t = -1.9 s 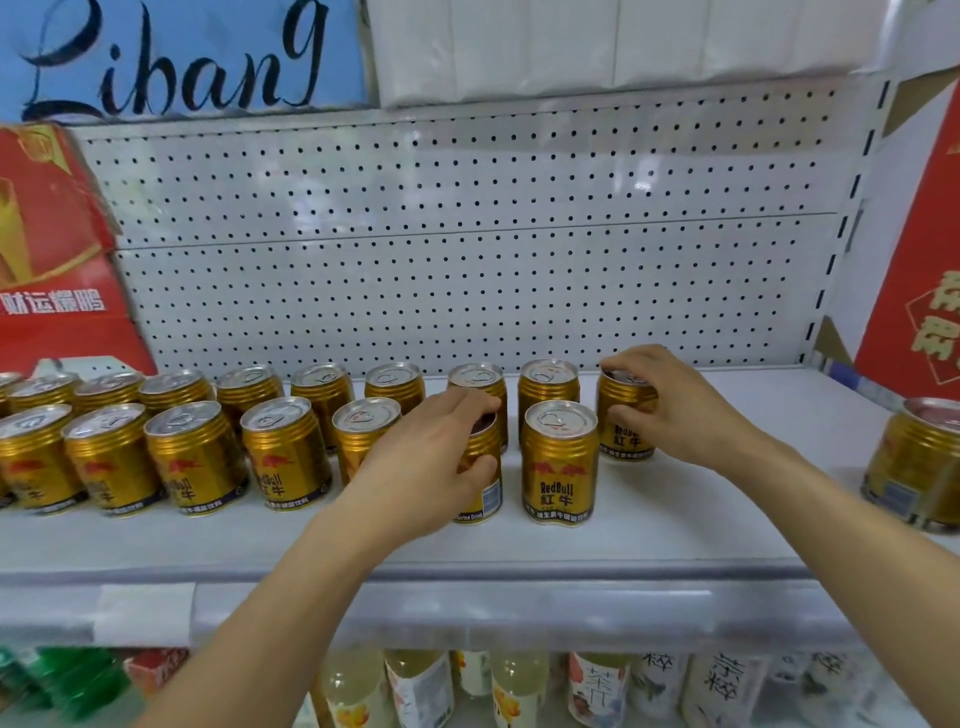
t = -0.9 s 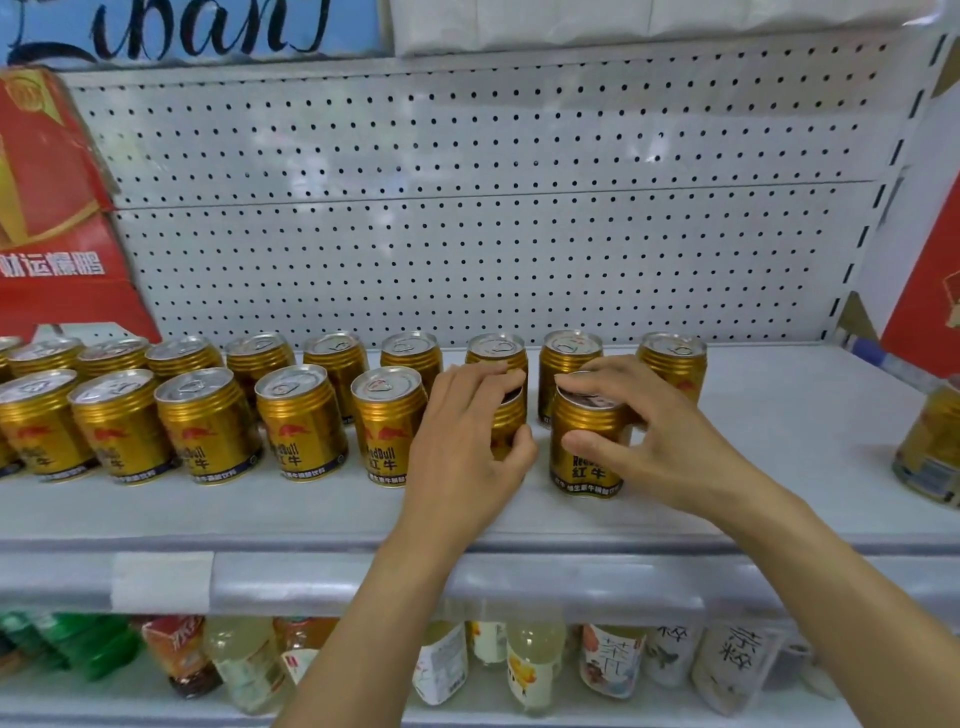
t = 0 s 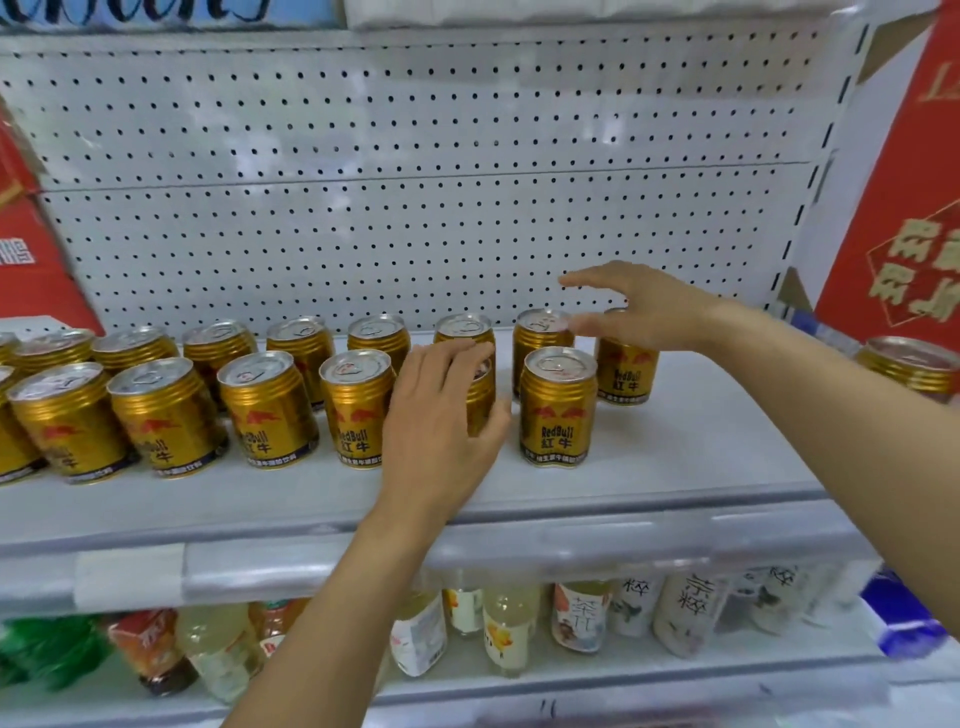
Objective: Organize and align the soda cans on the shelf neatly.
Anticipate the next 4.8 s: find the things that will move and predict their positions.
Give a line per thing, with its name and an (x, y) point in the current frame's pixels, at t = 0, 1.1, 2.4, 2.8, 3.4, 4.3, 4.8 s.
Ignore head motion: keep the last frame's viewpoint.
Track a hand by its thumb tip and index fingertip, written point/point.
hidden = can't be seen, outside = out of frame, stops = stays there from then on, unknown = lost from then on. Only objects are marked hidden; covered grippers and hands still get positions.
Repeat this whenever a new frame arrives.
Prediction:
gold Red Bull can: (905, 375) (873, 412) (657, 409) stops
gold Red Bull can: (626, 360) (626, 360) (626, 360) (624, 347) (624, 334) stops
left hand: (498, 395)/(480, 345) (584, 424)/(578, 352) (559, 333)/(571, 291) (565, 338)/(566, 306) (593, 410)/(598, 335) (377, 406)/(408, 343) (359, 392)/(389, 315)
right hand: (567, 321)/(557, 276) (823, 390)/(817, 345) (629, 328)/(609, 297) (623, 335)/(596, 307) (667, 399)/(634, 344) (440, 406)/(414, 344) (443, 406)/(423, 333)

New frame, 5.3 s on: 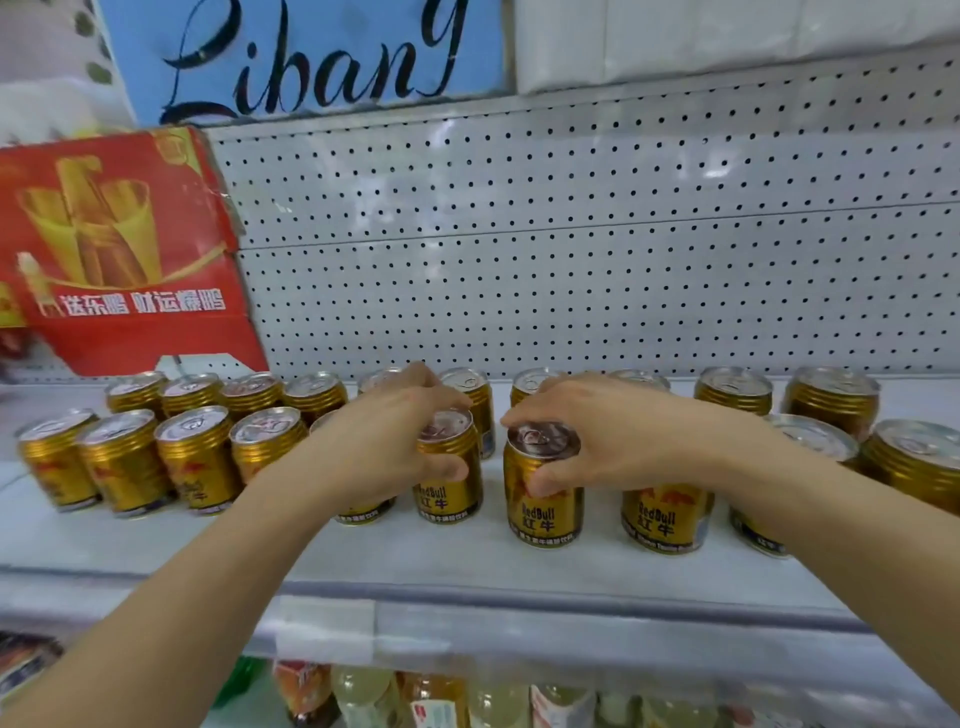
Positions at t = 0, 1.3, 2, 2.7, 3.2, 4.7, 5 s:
gold Red Bull can: (543, 483) (438, 484) (438, 484) (438, 484) (438, 484) hidden hidden
gold Red Bull can: (447, 465) (446, 480) (454, 493) (454, 493) (454, 493) (454, 493) hidden
gold Red Bull can: (357, 477) (370, 477) (384, 479) (377, 477) (364, 478) (337, 487) (337, 487)
gold Red Bull can: (271, 450) (271, 450) (271, 450) (264, 465) (209, 483) stops
left hand: (472, 464)/(477, 393) (359, 482)/(379, 409) (318, 404)/(319, 388) (260, 472)/(293, 409) (184, 409)/(221, 361) (173, 406)/(218, 348) (182, 414)/(223, 371)
right hand: (516, 481)/(487, 405) (394, 480)/(411, 398) (367, 407)/(359, 365) (304, 478)/(301, 408) (272, 474)/(295, 407) (226, 412)/(226, 362) (214, 414)/(221, 371)

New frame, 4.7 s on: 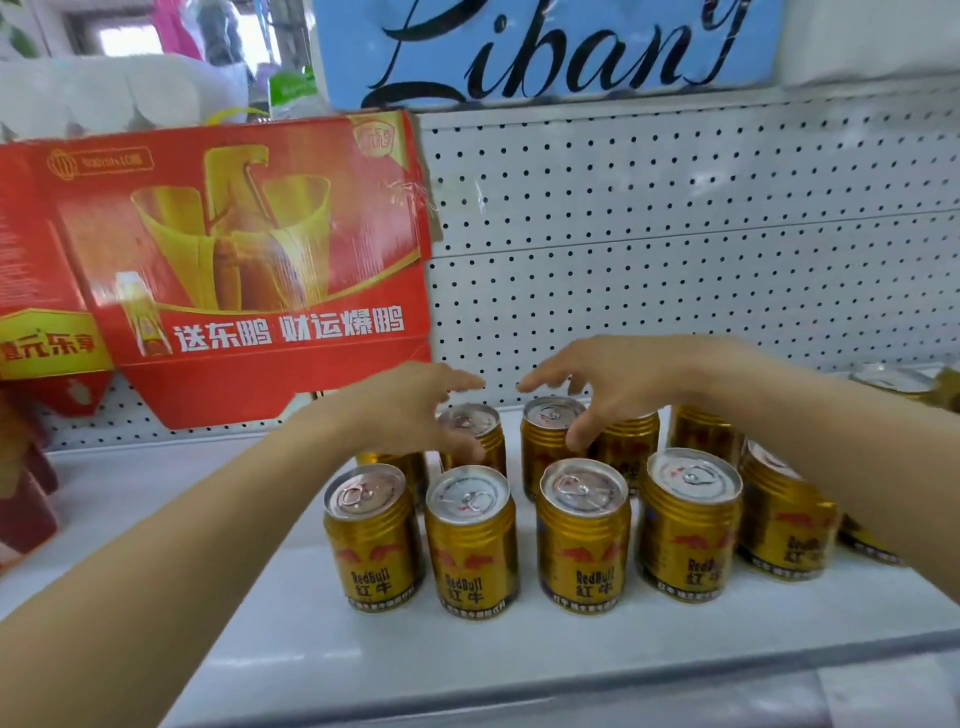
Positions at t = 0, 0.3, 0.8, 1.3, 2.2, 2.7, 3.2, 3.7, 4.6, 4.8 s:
gold Red Bull can: (473, 540) (473, 540) (473, 540) (473, 540) (473, 540) (473, 540) (473, 540) (473, 540) (421, 548) (416, 550)
gold Red Bull can: (374, 537) (374, 537) (374, 537) (360, 552) (352, 560) (352, 560) (352, 560) (352, 560) (339, 553) (331, 557)
gold Red Bull can: (554, 440) (535, 440) stops
gold Red Bull can: (471, 438) (459, 441) (456, 449) (456, 449) (455, 456) (444, 454) (445, 445) stops
gold Red Bull can: (393, 465) (393, 465) (393, 465) (393, 465) (361, 457) stops
left hand: (486, 449)/(490, 374) (475, 459)/(480, 402) (437, 437)/(441, 382) (391, 548)/(400, 487) (383, 463)/(386, 402) (370, 455)/(381, 403) (385, 424)/(389, 362) (406, 402)/(421, 364) (345, 573)/(362, 460) (354, 570)/(363, 439)
right hand: (563, 449)/(515, 389) (531, 454)/(496, 401) (522, 414)/(489, 373) (406, 462)/(403, 444) (443, 454)/(426, 401) (432, 451)/(417, 405) (505, 420)/(479, 357) (499, 423)/(481, 380) (413, 551)/(377, 463) (439, 502)/(420, 392)

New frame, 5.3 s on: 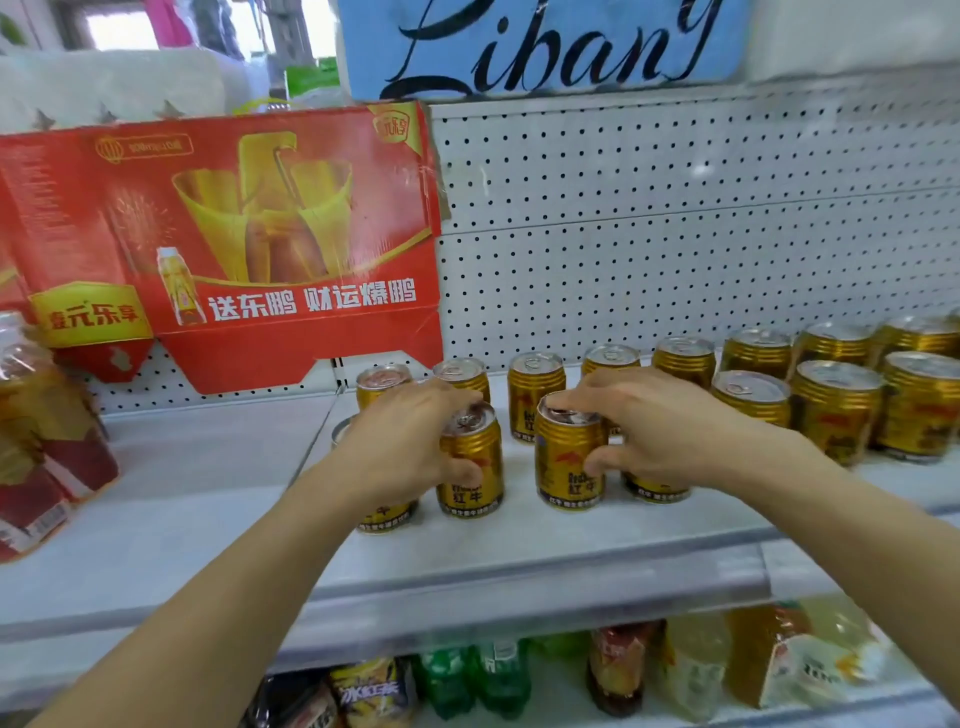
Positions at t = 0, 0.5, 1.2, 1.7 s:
gold Red Bull can: (657, 462) (657, 462) (758, 430) (761, 432)
gold Red Bull can: (570, 452) (656, 442) (650, 440) (640, 442)
gold Red Bull can: (471, 459) (582, 450) (489, 455) (489, 455)
left hand: (488, 470)/(487, 378) (619, 448)/(603, 348) (711, 450)/(682, 344) (694, 444)/(685, 363)
right hand: (574, 461)/(536, 386) (686, 453)/(642, 374) (760, 443)/(719, 358) (761, 440)/(719, 375)

